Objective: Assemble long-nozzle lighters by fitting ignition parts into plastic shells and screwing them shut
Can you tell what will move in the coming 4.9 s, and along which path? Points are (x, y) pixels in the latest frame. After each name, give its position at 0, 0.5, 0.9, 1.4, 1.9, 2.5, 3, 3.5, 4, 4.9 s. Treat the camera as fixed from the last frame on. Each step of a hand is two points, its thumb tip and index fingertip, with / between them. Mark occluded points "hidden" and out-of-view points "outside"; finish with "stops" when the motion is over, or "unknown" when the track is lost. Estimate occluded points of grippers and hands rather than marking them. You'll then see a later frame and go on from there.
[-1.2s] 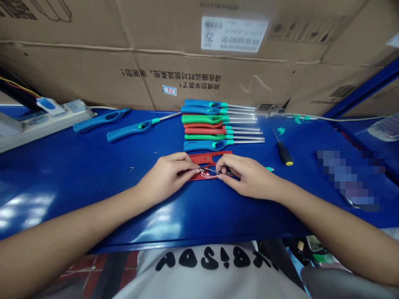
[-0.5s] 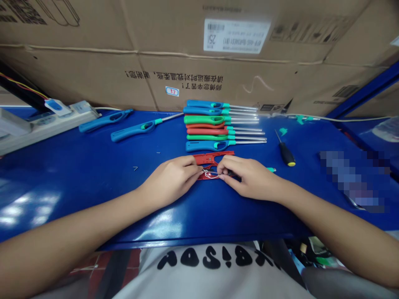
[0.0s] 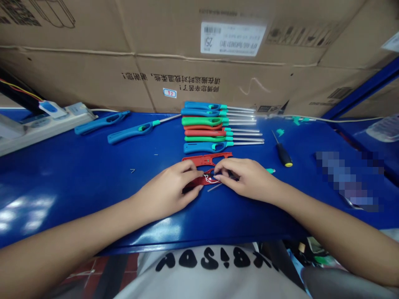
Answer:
left hand: (201, 185)/(207, 180) (203, 190)/(209, 184) (204, 191)/(206, 184) (203, 190)/(204, 185) (202, 194)/(199, 192) (204, 190)/(203, 188) (201, 189)/(206, 185) (198, 189)/(212, 185) stops
right hand: (218, 177)/(216, 176) (221, 177)/(217, 180) (218, 178)/(219, 182) (215, 176)/(218, 179) (216, 177)/(220, 179) (217, 178)/(223, 183) (223, 191)/(223, 189) (221, 188)/(219, 189) (224, 185)/(225, 185) (218, 182)/(220, 183)

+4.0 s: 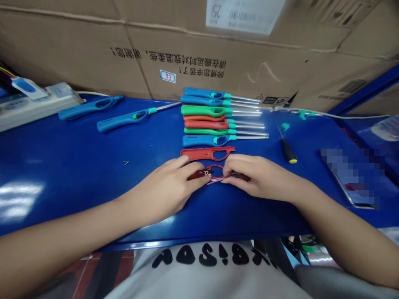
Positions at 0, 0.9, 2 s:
right hand: (225, 182)/(227, 182) (219, 177)/(221, 178) (219, 179)/(214, 180)

